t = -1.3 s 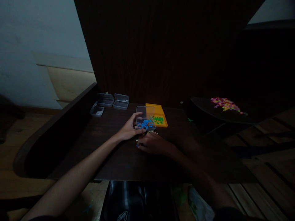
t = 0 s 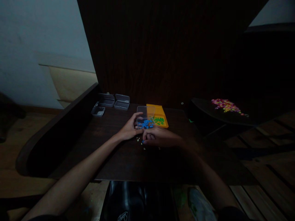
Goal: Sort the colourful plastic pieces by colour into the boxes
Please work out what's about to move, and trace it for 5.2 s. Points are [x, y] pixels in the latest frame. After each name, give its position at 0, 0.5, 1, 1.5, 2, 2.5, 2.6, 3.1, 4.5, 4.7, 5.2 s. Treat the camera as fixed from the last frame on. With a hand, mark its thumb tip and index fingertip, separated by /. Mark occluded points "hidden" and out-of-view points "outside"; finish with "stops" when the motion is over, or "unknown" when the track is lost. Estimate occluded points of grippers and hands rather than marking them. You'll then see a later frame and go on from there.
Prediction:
clear plastic box of blue pieces: [145, 121] [146, 122] [145, 122] [146, 123] [146, 122] [145, 120] [144, 118] [137, 114] [140, 106] stops
left hand: [146, 132]/[143, 115] [147, 133]/[144, 115] [147, 133]/[145, 116] [147, 133]/[144, 116] [147, 133]/[144, 116] [145, 130]/[141, 113] [144, 128]/[140, 112] [138, 122]/[129, 110] [142, 114]/[137, 108] [137, 117]/[138, 110] [120, 111]/[123, 108]
right hand: [145, 143]/[145, 142] [155, 125]/[153, 124] [152, 125]/[151, 124] [152, 126]/[152, 124] [153, 123]/[153, 124] [167, 120]/[166, 122] [169, 122]/[167, 124] [164, 126]/[162, 128] [161, 129]/[159, 131] stops

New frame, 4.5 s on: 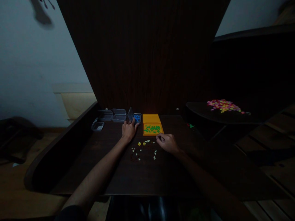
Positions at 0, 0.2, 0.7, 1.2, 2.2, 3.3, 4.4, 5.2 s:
clear hinged plastic box: [119, 115] [119, 115] [119, 115] [119, 119] [150, 132] [135, 126] [141, 130] [148, 136]
left hand: [138, 124]/[134, 119] [134, 128]/[134, 121] [118, 124]/[121, 120] [116, 129]/[122, 125] [144, 143]/[154, 141] [135, 134]/[131, 120] [139, 138]/[134, 123] [147, 146]/[142, 128]
right hand: [158, 138]/[157, 140] [157, 138]/[156, 140] [157, 138]/[156, 140] [157, 139]/[156, 140] [156, 131]/[154, 128] [154, 146]/[155, 145] [155, 161]/[154, 159] [152, 141]/[154, 142]

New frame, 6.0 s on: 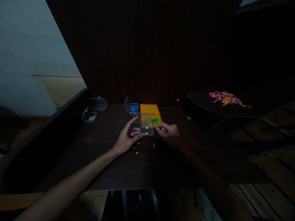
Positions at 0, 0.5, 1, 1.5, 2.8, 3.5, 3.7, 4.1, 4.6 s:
clear hinged plastic box: [143, 125] [138, 121] [139, 123] [144, 126] [143, 126] [137, 121] [138, 121] [139, 122] [146, 130]
left hand: [143, 135]/[137, 118] [137, 130]/[132, 115] [139, 131]/[134, 116] [143, 137]/[139, 119] [142, 136]/[139, 119] [138, 130]/[133, 117] [138, 130]/[133, 117] [139, 132]/[134, 118] [145, 140]/[142, 124]
right hand: [156, 129]/[155, 131] [153, 136]/[152, 136] [154, 131]/[154, 133] [142, 130]/[141, 129] [146, 130]/[142, 130] [156, 145]/[153, 142] [156, 145]/[154, 144] [156, 145]/[155, 145] [151, 136]/[151, 136]

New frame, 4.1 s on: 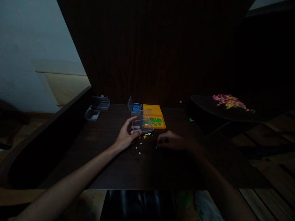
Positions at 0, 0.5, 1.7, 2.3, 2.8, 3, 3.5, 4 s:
clear hinged plastic box: [143, 123] [149, 130] [145, 127] [148, 131] [150, 133] [150, 131] [141, 121] [141, 121]
left hand: [142, 132]/[138, 118] [148, 140]/[146, 125] [145, 136]/[141, 124] [148, 139]/[147, 130] [149, 141]/[148, 128] [148, 140]/[146, 126] [141, 130]/[137, 118] [141, 130]/[137, 117]
right hand: [158, 146]/[158, 146] [154, 136]/[154, 137] [157, 147]/[156, 148] [157, 134]/[155, 134] [157, 136]/[156, 135] [159, 135]/[155, 133] [155, 133]/[154, 132] [150, 135]/[150, 135]

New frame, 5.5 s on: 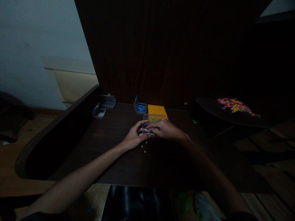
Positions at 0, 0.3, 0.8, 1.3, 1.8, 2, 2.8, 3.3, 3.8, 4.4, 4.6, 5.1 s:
clear hinged plastic box: [151, 126] [148, 123] [145, 119] [145, 119] [145, 119] [145, 119] [145, 119] [145, 120] [145, 119] [144, 119] [144, 119] [148, 123]
left hand: [152, 136]/[149, 122] [149, 132]/[145, 119] [145, 127]/[141, 116] [146, 127]/[141, 116] [146, 128]/[141, 116] [145, 128]/[141, 116] [146, 128]/[141, 116] [146, 128]/[141, 117] [146, 127]/[141, 116] [145, 127]/[140, 116] [145, 127]/[140, 116] [148, 131]/[144, 120]
right hand: [151, 130]/[146, 131] [157, 131]/[154, 133] [154, 136]/[154, 136] [154, 134]/[153, 134] [154, 134]/[154, 134] [154, 134]/[155, 134] [154, 133]/[153, 133] [152, 135]/[150, 134] [155, 134]/[153, 132] [154, 133]/[155, 132] [157, 132]/[157, 132] [154, 128]/[152, 127]

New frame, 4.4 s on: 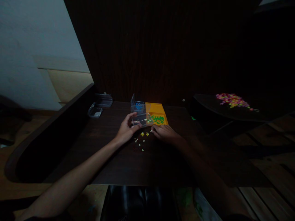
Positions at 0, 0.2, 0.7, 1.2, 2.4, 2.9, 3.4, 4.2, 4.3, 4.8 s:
clear hinged plastic box: [142, 117] [141, 117] [145, 121] [145, 123] [141, 118] [141, 118] [141, 118] [141, 118] [142, 120] [144, 122]
left hand: [142, 125]/[137, 115] [142, 125]/[137, 115] [145, 129]/[141, 118] [147, 132]/[143, 119] [142, 126]/[137, 115] [142, 126]/[137, 115] [142, 126]/[137, 115] [143, 126]/[138, 115] [143, 127]/[139, 116] [146, 131]/[143, 119]
right hand: [152, 131]/[153, 130] [155, 130]/[155, 130] [151, 126]/[150, 125] [147, 129]/[146, 129] [150, 135]/[149, 135] [151, 135]/[149, 134] [151, 134]/[150, 134] [151, 132]/[151, 133] [150, 129]/[151, 130] [146, 126]/[144, 126]

